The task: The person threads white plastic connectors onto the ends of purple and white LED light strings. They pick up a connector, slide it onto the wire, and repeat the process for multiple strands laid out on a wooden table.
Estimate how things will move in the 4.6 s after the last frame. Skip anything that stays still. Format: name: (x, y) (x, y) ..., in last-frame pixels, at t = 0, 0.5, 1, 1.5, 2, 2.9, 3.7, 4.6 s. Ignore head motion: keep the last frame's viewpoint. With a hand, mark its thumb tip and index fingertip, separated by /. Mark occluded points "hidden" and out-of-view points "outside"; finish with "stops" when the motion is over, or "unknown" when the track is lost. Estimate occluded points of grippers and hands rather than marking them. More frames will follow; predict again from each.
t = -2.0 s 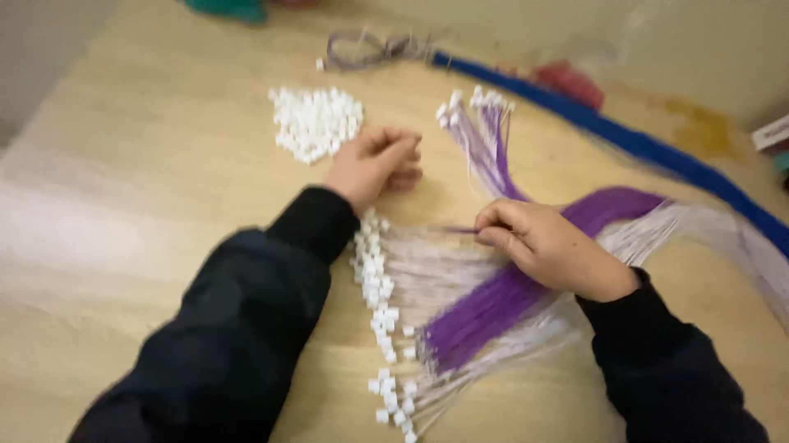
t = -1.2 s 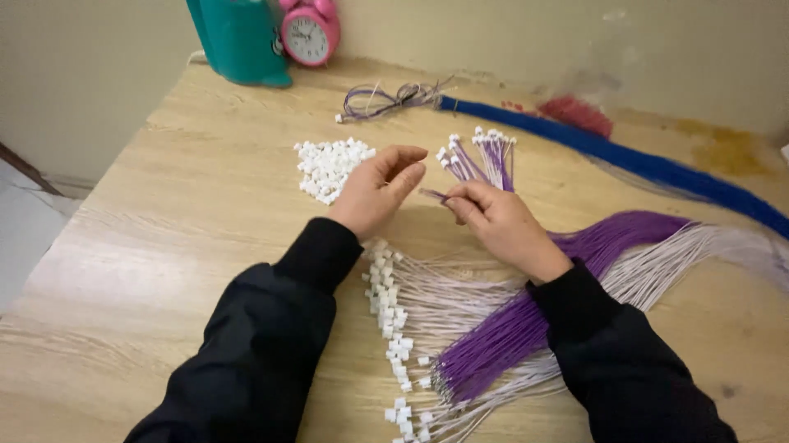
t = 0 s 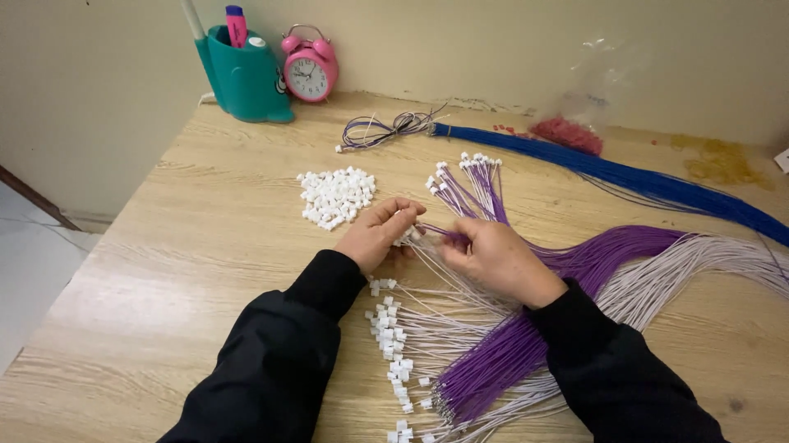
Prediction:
small bunch of purple wires: (444, 233) (437, 218) (442, 216) (445, 212) (454, 216) (453, 222) stops
left hand: (414, 209)/(423, 207) (424, 216)/(427, 211) (427, 219)/(426, 216) (425, 219)/(422, 215) (413, 200)/(425, 206) (418, 210)/(423, 209) stops
right hand: (436, 256)/(445, 248) (446, 225)/(442, 229) (442, 225)/(442, 221) (441, 220)/(441, 214) (444, 225)/(444, 220) (444, 232)/(444, 227) (437, 229)/(444, 228) (438, 229)/(442, 228)

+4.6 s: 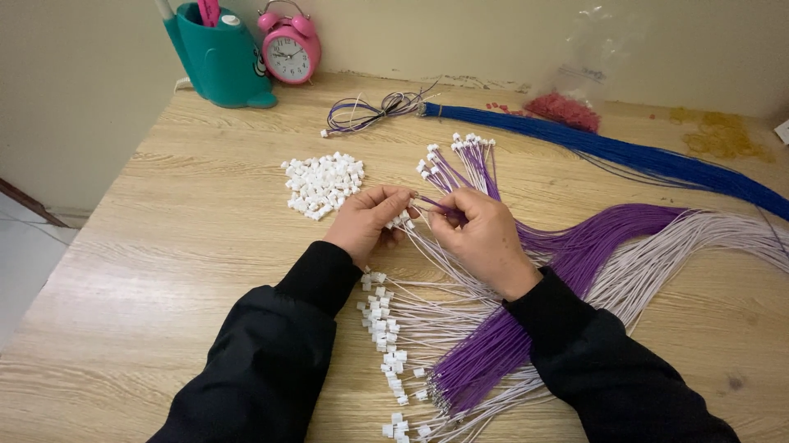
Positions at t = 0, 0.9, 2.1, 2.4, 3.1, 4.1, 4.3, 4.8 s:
small bunch of purple wires: (444, 208) (446, 205) (440, 209) (439, 199) (427, 221) (432, 223) (434, 220) (439, 213)
left hand: (409, 193)/(413, 195) (409, 193)/(414, 196) (415, 199)/(417, 201) (412, 195)/(410, 198) (408, 195)/(413, 193) (408, 220)/(422, 196) (409, 218)/(423, 194) (417, 197)/(419, 191)
right hand: (430, 215)/(435, 213) (429, 212)/(435, 208) (426, 213)/(430, 213) (440, 204)/(437, 203) (416, 232)/(419, 222) (422, 232)/(419, 244) (424, 230)/(423, 240) (431, 224)/(431, 232)

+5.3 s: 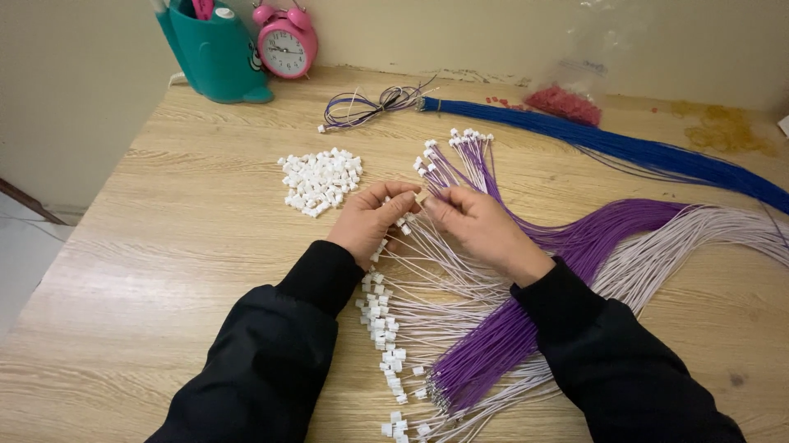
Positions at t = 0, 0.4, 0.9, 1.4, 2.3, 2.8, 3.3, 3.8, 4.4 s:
right hand: (429, 205)/(426, 215) (430, 203)/(426, 216) (430, 208)/(427, 206) (430, 205)/(430, 197) (436, 204)/(436, 201) (435, 211)/(438, 213) (432, 212)/(437, 214) (425, 211)/(430, 214) (438, 208)/(432, 201)

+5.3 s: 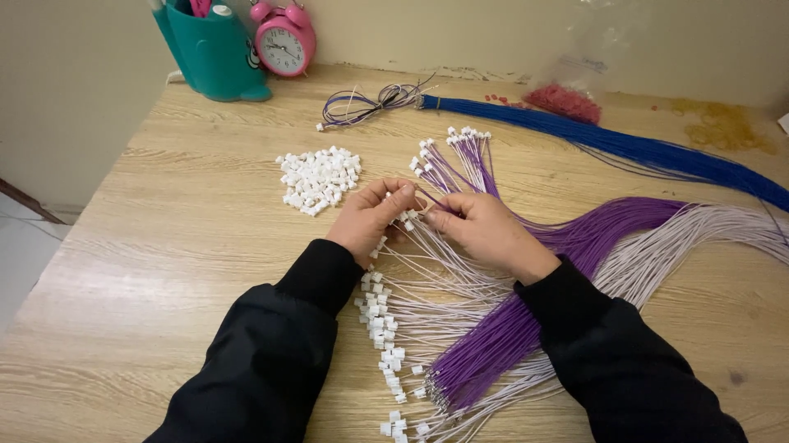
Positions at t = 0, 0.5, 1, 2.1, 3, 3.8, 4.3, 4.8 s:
right hand: (431, 222)/(429, 226) (437, 219)/(433, 223) (426, 215)/(423, 216) (433, 199)/(425, 206) (434, 206)/(435, 202) (437, 211)/(437, 212) (434, 210)/(437, 212) (430, 210)/(432, 211)

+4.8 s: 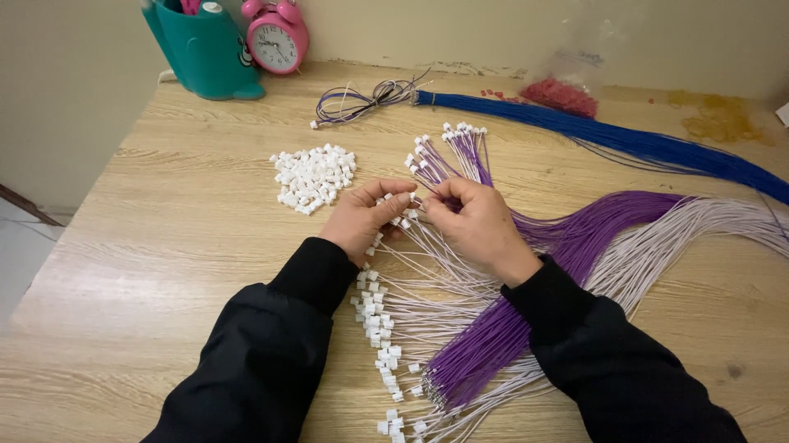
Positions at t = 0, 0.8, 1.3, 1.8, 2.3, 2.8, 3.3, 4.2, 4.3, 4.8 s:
small bunch of purple wires: (439, 198) (448, 225) (425, 203) (429, 207) (433, 208) (435, 203) (435, 206) (437, 200) (436, 200) (434, 209)
right hand: (426, 206)/(428, 208) (459, 157)/(452, 156) (428, 208)/(420, 208) (426, 221)/(419, 216) (432, 222)/(429, 230) (430, 219)/(431, 227) (427, 223)/(428, 225) (429, 206)/(426, 207) (430, 210)/(425, 205) (423, 229)/(424, 215)

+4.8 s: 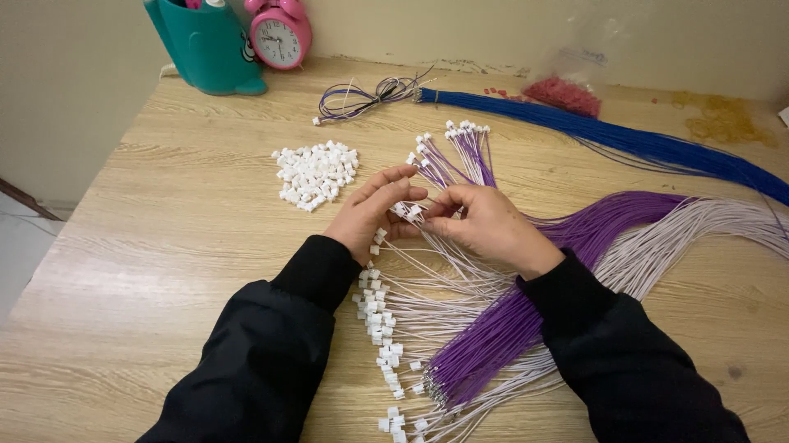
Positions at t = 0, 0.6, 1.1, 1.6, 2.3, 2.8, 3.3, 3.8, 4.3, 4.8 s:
small bunch of purple wires: (436, 207) (435, 200) (445, 192) (446, 190) hidden hidden hidden hidden hidden hidden
left hand: (404, 181)/(412, 170) (409, 212)/(408, 163) (416, 201)/(415, 171) (411, 203)/(407, 170) (423, 195)/(420, 189) (419, 197)/(419, 192) (421, 203)/(414, 176) (416, 202)/(412, 172) (415, 198)/(414, 172) (417, 206)/(416, 171)
right hand: (425, 227)/(427, 213) (429, 213)/(424, 197) (441, 207)/(439, 196) (439, 204)/(446, 196) (426, 218)/(437, 205) (430, 208)/(434, 199) (433, 197)/(436, 205) (445, 188)/(446, 200) (429, 216)/(430, 216) (430, 207)/(434, 214)

